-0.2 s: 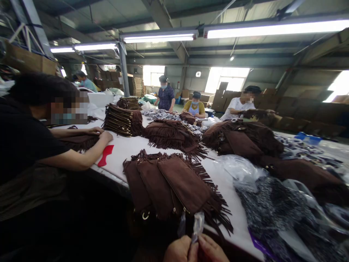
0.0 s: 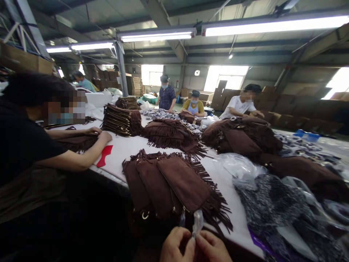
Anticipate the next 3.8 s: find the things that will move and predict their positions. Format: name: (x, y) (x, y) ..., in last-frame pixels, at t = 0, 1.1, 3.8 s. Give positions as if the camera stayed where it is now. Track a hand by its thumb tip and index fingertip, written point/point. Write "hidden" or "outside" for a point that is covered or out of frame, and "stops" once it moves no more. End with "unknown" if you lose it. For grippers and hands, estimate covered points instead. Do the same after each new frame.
right hand: (197, 236)/(193, 239) (197, 238)/(191, 240) (200, 214)/(197, 220)

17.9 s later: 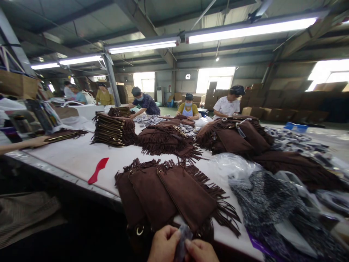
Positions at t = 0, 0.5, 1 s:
clear plastic wrap piece: (184, 235) (183, 226) (183, 236)
left hand: (182, 227)/(180, 236) (187, 229)/(186, 237) (185, 236)/(184, 243)

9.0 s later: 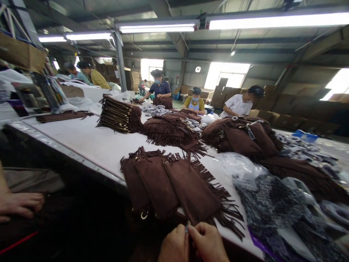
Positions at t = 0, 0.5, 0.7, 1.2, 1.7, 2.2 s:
left hand: (185, 232)/(186, 239) (181, 235)/(185, 223) (181, 232)/(183, 235) (185, 230)/(186, 243) stops
right hand: (189, 225)/(193, 239) (188, 225)/(192, 239) (189, 233)/(188, 240) (191, 239)/(188, 241) (192, 237)/(191, 241) (193, 239)/(191, 247)

